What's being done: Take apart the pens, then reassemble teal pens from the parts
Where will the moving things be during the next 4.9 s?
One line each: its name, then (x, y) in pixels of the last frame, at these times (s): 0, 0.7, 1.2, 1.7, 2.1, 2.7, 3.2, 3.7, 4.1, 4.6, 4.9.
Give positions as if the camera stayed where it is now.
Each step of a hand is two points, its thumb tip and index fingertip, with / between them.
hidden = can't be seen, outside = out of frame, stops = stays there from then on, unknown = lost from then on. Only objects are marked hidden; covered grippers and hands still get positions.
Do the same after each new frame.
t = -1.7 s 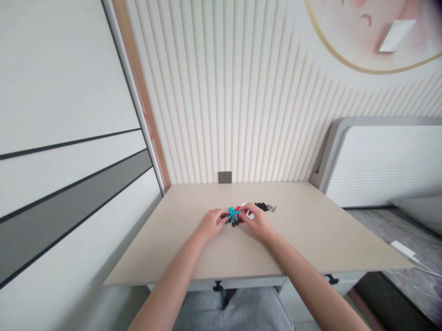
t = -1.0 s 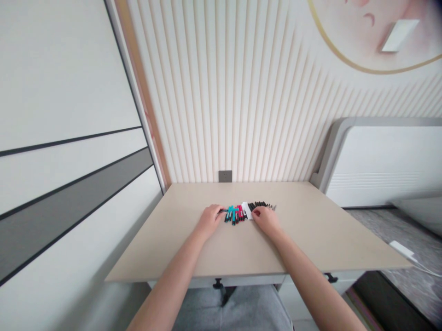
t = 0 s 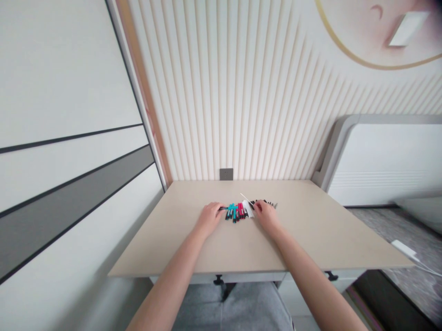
teal pen barrel: (229, 208) (227, 205) (231, 211) (231, 213) (227, 204) (218, 198) (217, 196) (217, 196) (229, 205) (231, 207) (231, 209)
white pen refill: (247, 200) (244, 204) (242, 210) (241, 213) (239, 204) (230, 194) (228, 193) (228, 192) (240, 205) (241, 208) (241, 209)
left hand: (224, 211)/(226, 209) (220, 208)/(223, 207) (226, 213)/(229, 211) (227, 214)/(229, 213) (220, 206)/(222, 206) (213, 202)/(215, 199) (209, 201)/(211, 198) (210, 200)/(211, 198) (223, 208)/(225, 207) (226, 210)/(228, 209) (226, 211)/(229, 209)
right hand: (256, 207)/(255, 210) (253, 207)/(251, 210) (246, 211)/(244, 209) (248, 209)/(245, 209) (253, 203)/(248, 203) (253, 207)/(248, 207) (213, 212)/(212, 208) (212, 211)/(212, 210) (253, 208)/(252, 208) stops

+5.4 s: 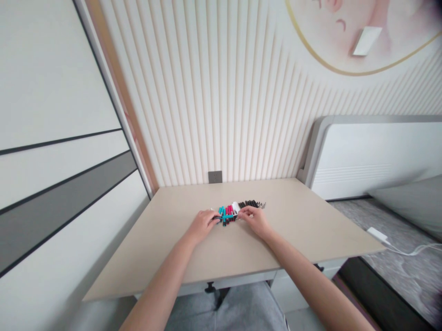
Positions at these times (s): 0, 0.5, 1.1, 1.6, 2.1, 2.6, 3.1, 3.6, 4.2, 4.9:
teal pen barrel: (226, 217) (219, 211) (216, 207) (217, 209) (218, 209) (218, 208) (218, 209) (219, 212) (223, 215) (223, 215)
white pen refill: (235, 216) (229, 209) (227, 205) (228, 206) (228, 207) (228, 207) (229, 207) (229, 210) hidden hidden
black pen grip: hidden hidden hidden (243, 204) (241, 207) (244, 203) (241, 206) (238, 208) (237, 213) (237, 214)
left hand: (220, 220)/(222, 218) (213, 214)/(216, 213) (210, 211)/(212, 210) (210, 212)/(213, 212) (211, 213)/(213, 211) (211, 213)/(213, 211) (211, 213)/(213, 211) (213, 215)/(215, 213) (218, 218)/(219, 217) (218, 217)/(220, 216)
right hand: (239, 213)/(239, 215) (259, 204)/(256, 202) (249, 208)/(247, 207) (242, 208)/(243, 209) (243, 209)/(242, 209) (248, 205)/(246, 205) (246, 207)/(243, 207) (244, 209)/(241, 209) (241, 212)/(237, 211) (238, 217)/(236, 215)

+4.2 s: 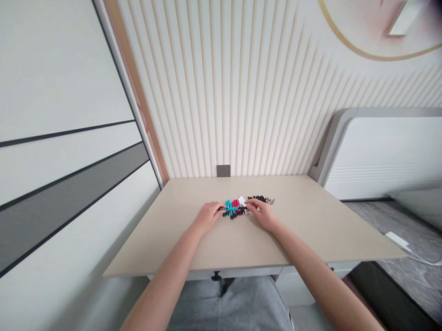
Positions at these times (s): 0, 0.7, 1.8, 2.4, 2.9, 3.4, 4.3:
right hand: (248, 207)/(245, 205) (245, 212)/(243, 210) (247, 210)/(245, 209) (246, 210)/(245, 208) (261, 198)/(258, 199) (268, 202)/(265, 202) (251, 205)/(251, 205)

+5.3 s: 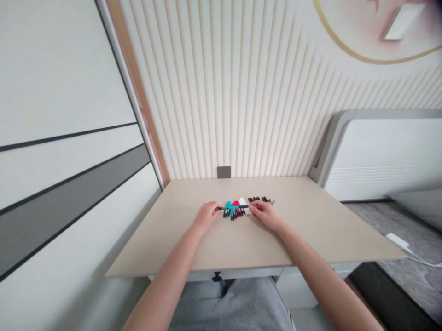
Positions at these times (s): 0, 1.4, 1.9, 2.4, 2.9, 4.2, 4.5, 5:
black pen grip: (244, 207) (246, 208) (245, 208) (244, 208) (245, 208) (233, 223) (230, 227) (229, 226)
silver pen tip: (251, 207) (252, 209) (251, 208) (250, 207) (251, 207) hidden (230, 235) (229, 235)
left hand: (224, 211)/(224, 211) (225, 212)/(225, 212) (224, 211)/(224, 211) (224, 210)/(224, 210) (225, 211)/(224, 211) (233, 212)/(226, 193) (233, 214)/(230, 197) (232, 214)/(228, 197)
right hand: (251, 208)/(249, 210) (252, 204)/(252, 216) (251, 206)/(254, 216) (250, 208)/(250, 209) (252, 204)/(252, 214) (235, 230)/(243, 234) (243, 216)/(246, 225) (245, 214)/(248, 223)

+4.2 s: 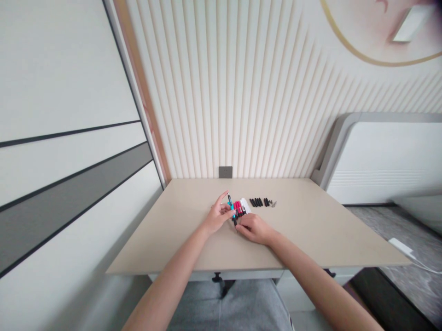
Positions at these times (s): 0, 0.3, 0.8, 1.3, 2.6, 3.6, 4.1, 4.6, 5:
teal pen barrel: (231, 207) (231, 209) (231, 208) (231, 208) (230, 208) (230, 206) (228, 205) (230, 209) (250, 188)
black pen grip: (235, 222) (232, 227) (230, 226) (230, 226) (230, 226) (228, 225) (236, 220) (240, 217) (257, 196)
silver pen tip: hidden (232, 235) (230, 234) (230, 235) (229, 235) (228, 233) (239, 226) hidden hidden
left hand: (235, 212)/(228, 193) (235, 214)/(232, 197) (234, 214)/(230, 197) (234, 213)/(230, 197) (233, 212)/(230, 197) (233, 210)/(229, 196) (232, 209)/(222, 191) (233, 211)/(234, 206) (227, 205)/(229, 205)
right hand: (237, 230)/(245, 234) (245, 216)/(248, 225) (247, 214)/(250, 224) (246, 214)/(250, 224) (246, 215)/(249, 225) (246, 215)/(250, 225) (245, 217)/(245, 222) (242, 221)/(241, 221) (259, 201)/(258, 203)

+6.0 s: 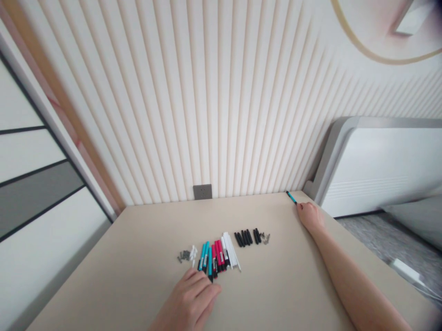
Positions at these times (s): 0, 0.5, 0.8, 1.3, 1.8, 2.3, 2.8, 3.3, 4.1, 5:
left hand: (214, 295)/(223, 296) (203, 277)/(209, 276) (179, 264)/(186, 260) (181, 268)/(189, 262) (181, 266)/(188, 263) (180, 268)/(188, 263) (178, 267)/(183, 260) (178, 267)/(182, 260) (181, 264)/(188, 252) (184, 270)/(189, 264)
right hand: (299, 204)/(299, 209) (294, 210)/(291, 207) (257, 228)/(251, 224) (254, 242)/(249, 238) (245, 251)/(242, 245) (246, 248)/(244, 244) (250, 241)/(247, 241) stops

